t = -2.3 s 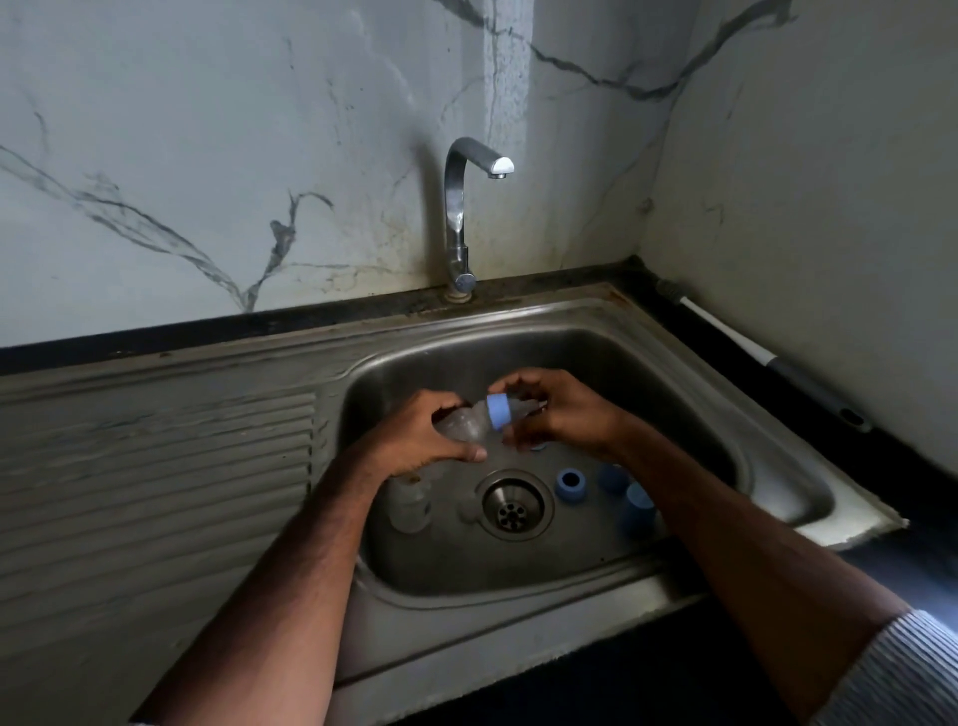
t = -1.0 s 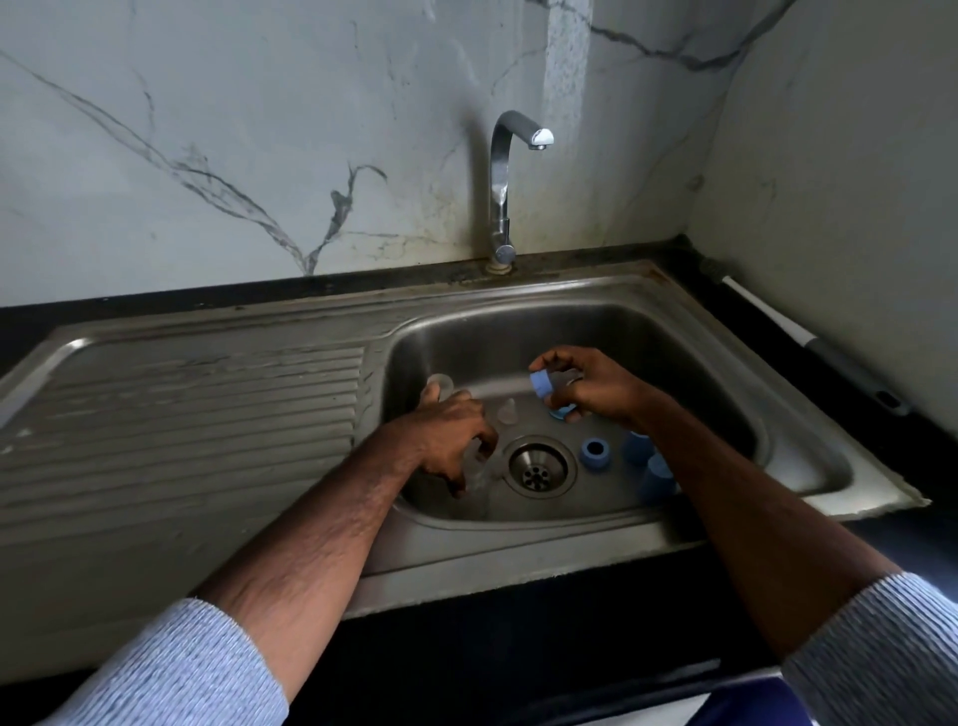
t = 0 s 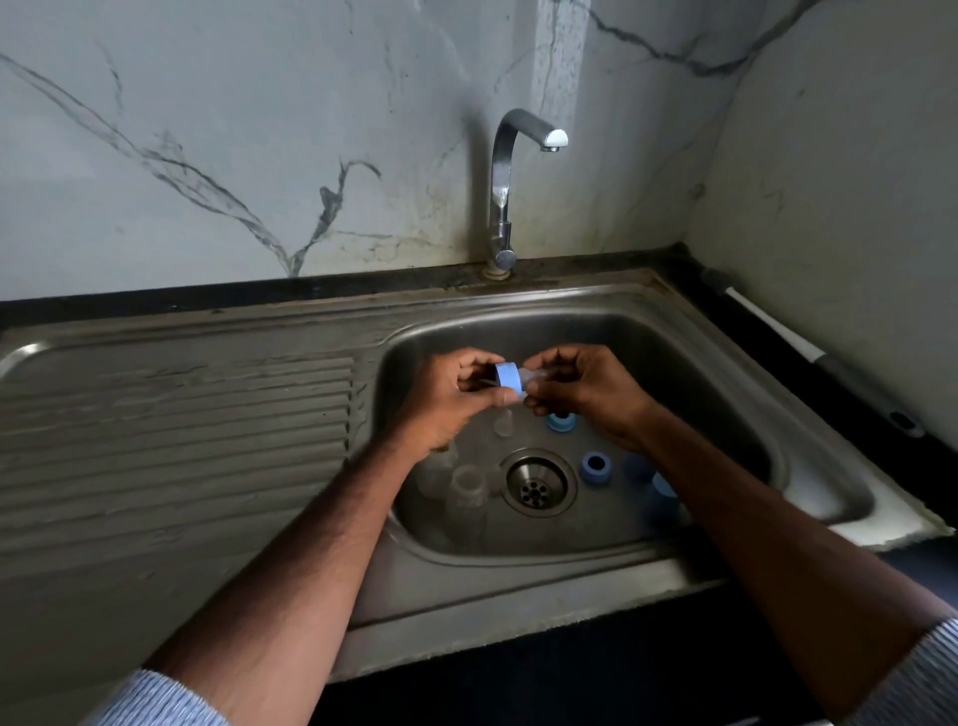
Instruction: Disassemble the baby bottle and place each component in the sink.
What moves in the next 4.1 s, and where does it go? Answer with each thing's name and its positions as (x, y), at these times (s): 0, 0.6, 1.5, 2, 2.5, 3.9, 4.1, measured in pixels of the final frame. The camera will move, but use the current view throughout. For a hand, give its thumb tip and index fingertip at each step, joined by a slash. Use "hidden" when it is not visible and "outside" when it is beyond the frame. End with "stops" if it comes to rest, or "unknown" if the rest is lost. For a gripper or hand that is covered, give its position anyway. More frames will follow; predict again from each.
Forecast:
blue bottle collar ring: (509, 379) (504, 380) (540, 371) (603, 499) (615, 508) stops
clear silicone nipple: (530, 376) (523, 383) (500, 390) (483, 395) (518, 440) (524, 519) hidden
left hand: (512, 402)/(505, 361) (502, 385)/(504, 360) (506, 407)/(503, 378) (495, 411)/(502, 386) (525, 456)/(529, 432) (423, 346)/(427, 342) (426, 342)/(430, 339)
right hand: (532, 388)/(526, 373) (520, 384)/(516, 384) (543, 380)/(555, 356) (604, 501)/(595, 478) (597, 468)/(600, 448) (483, 410)/(481, 395) (437, 399)/(438, 378)

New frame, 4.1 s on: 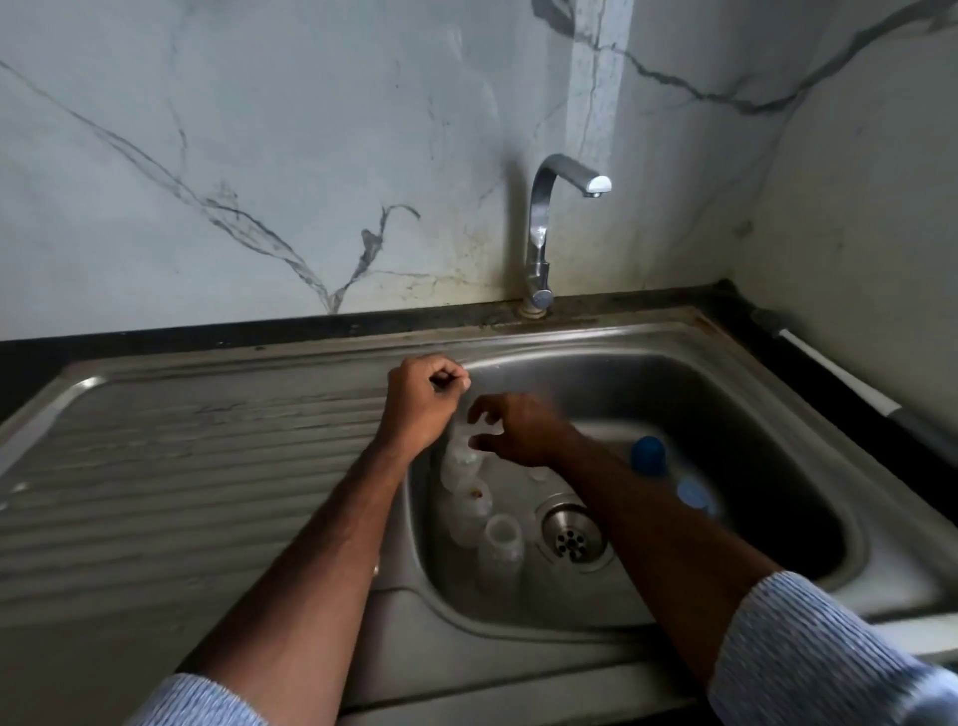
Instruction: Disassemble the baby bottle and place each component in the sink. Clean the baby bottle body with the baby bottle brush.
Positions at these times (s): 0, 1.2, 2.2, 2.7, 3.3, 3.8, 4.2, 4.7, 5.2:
clear baby bottle body: (463, 458) (579, 375) (702, 349) (748, 362) (430, 351) (437, 353) (494, 371) (484, 369) (463, 370)
white and grey bottle brush: (888, 407) (888, 407) (888, 407) (865, 390) (626, 358) (630, 370) (636, 378) (626, 374) (596, 373)
left hand: (462, 383)/(466, 381) (534, 303)/(562, 264) (688, 388)/(685, 325) (730, 397)/(726, 334) (432, 380)/(419, 332) (443, 382)/(433, 330) (487, 373)/(478, 350) (465, 337)/(473, 351) (436, 337)/(445, 359)
right hand: (472, 442)/(473, 419) (581, 343)/(582, 333) (720, 339)/(709, 339) (914, 418)/(906, 409) (650, 371)/(655, 370) (655, 380)/(656, 371) (654, 385)/(650, 373) (642, 388)/(644, 366) (618, 384)/(614, 368)

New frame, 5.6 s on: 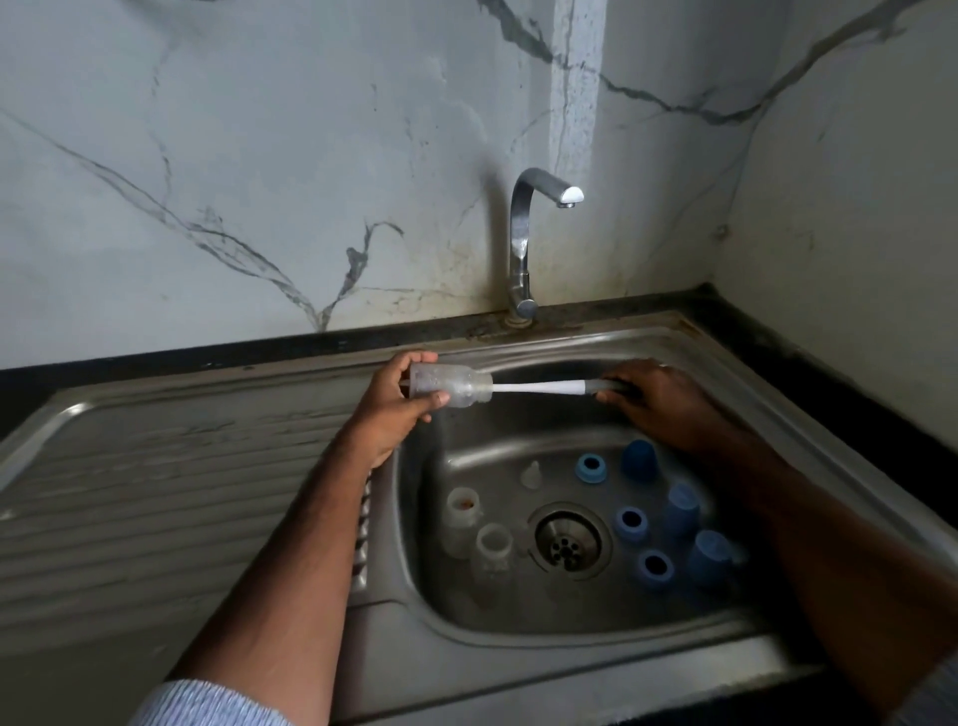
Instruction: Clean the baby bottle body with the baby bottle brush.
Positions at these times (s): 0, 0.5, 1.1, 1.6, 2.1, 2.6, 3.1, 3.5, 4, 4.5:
clear baby bottle body: (448, 386) (458, 388) (453, 388) (453, 391) (446, 390) (457, 398) (450, 387) (447, 398) (449, 399) (451, 408)
white and grey bottle brush: (578, 388) (585, 394) (589, 396) (591, 408) (585, 402) (597, 397) (586, 394) (591, 389) (590, 392) (596, 408)
left hand: (445, 400)/(438, 361) (452, 402)/(443, 364) (440, 389)/(437, 367) (445, 392)/(436, 366) (437, 397)/(432, 367) (441, 385)/(442, 370) (436, 389)/(435, 370) (438, 417)/(433, 383) (440, 410)/(436, 385) (441, 422)/(435, 390)
right hand: (601, 395)/(600, 383) (607, 405)/(603, 393) (610, 412)/(603, 390) (609, 432)/(607, 410) (603, 419)/(603, 394) (615, 412)/(611, 386) (602, 400)/(600, 396) (605, 401)/(599, 383) (606, 401)/(598, 382) (612, 425)/(606, 401)

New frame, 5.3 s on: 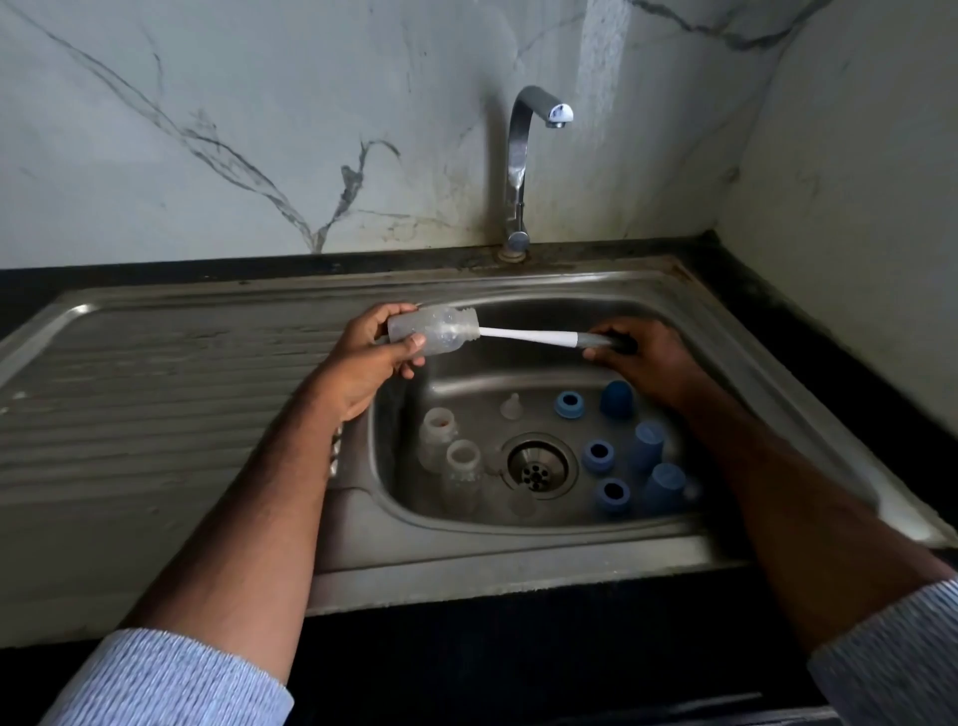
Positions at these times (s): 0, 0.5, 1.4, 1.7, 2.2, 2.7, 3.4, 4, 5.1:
clear baby bottle body: (433, 329) (433, 322) (436, 334) (420, 334) (419, 338) (426, 348) (418, 351) (426, 342) (431, 317)
white and grey bottle brush: (570, 340) (581, 333) (590, 343) (569, 348) (587, 349) (595, 355) (581, 360) (572, 347) (571, 317)
left hand: (421, 347)/(418, 316) (419, 319)/(419, 299) (420, 358)/(430, 310) (403, 354)/(414, 308) (398, 365)/(414, 313) (407, 366)/(418, 322) (415, 356)/(417, 323) (413, 325)/(417, 317) (400, 289)/(410, 311)
right hand: (586, 354)/(583, 337) (597, 347)/(593, 333) (607, 357)/(605, 343) (586, 359)/(593, 355) (606, 362)/(606, 355) (616, 369)/(614, 350) (604, 379)/(603, 359) (591, 364)/(587, 335) (580, 328)/(581, 319)

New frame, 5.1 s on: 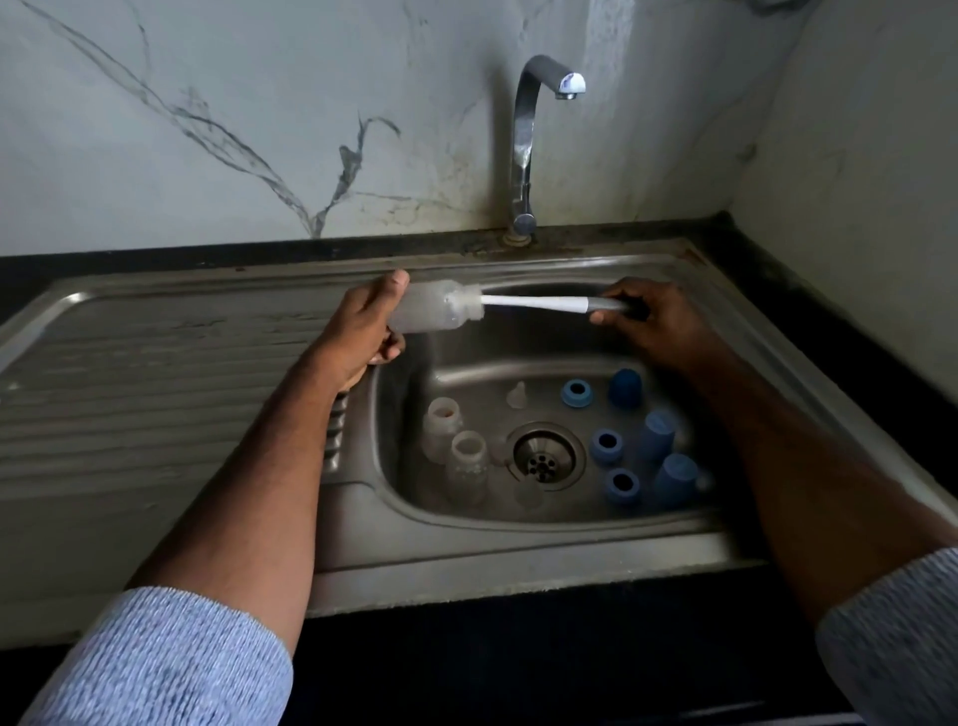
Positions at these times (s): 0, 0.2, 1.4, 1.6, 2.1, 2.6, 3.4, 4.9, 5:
clear baby bottle body: (434, 305) (433, 301) (424, 315) (436, 316) (413, 306) (418, 291) (445, 318) (422, 310) (419, 308)
white and grey bottle brush: (581, 304) (580, 310) (591, 310) (592, 308) (609, 306) (629, 310) (612, 312) (615, 325) (609, 330)
left hand: (402, 276)/(413, 299) (416, 325)/(414, 285) (390, 268)/(404, 301) (395, 263)/(407, 307) (380, 259)/(389, 295) (405, 307)/(399, 265) (421, 291)/(431, 302) (410, 346)/(420, 283) (406, 339)/(414, 280)
right hand: (590, 316)/(591, 306) (594, 318)/(599, 314) (616, 321)/(613, 295) (614, 324)/(611, 297) (630, 324)/(628, 297) (648, 315)/(643, 307) (631, 328)/(630, 304) (635, 329)/(627, 332) (631, 331)/(625, 346)

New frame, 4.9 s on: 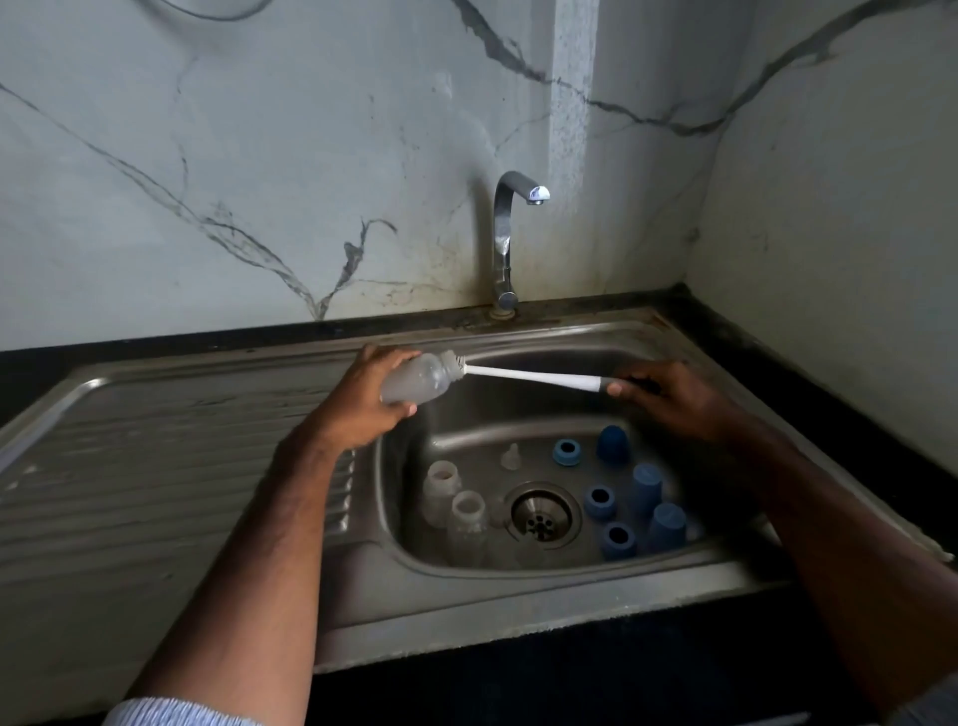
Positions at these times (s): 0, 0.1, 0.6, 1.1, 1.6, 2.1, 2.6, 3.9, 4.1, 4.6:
clear baby bottle body: (421, 379) (418, 377) (413, 388) (391, 363) (414, 357) (399, 351) (430, 358) (385, 321) (408, 332) (408, 334)
white and grey bottle brush: (593, 383) (589, 388) (600, 369) (608, 361) (586, 369) (576, 371) (568, 368) stops
left hand: (410, 412)/(418, 354) (406, 406)/(413, 352) (400, 360)/(415, 390) (407, 375)/(396, 352) (411, 352)/(419, 364) (400, 345)/(404, 352) (439, 357)/(429, 354) (367, 322)/(412, 327) (385, 325)/(433, 346) (384, 323)/(433, 345)
right hand: (611, 386)/(604, 389) (608, 387)/(604, 401) (618, 381)/(613, 359) (616, 372)/(611, 367) (595, 383)/(590, 373) (586, 387)/(583, 373) (576, 383)/(574, 372) (575, 382)/(570, 381) (571, 378)/(565, 372) (572, 381)/(566, 368)

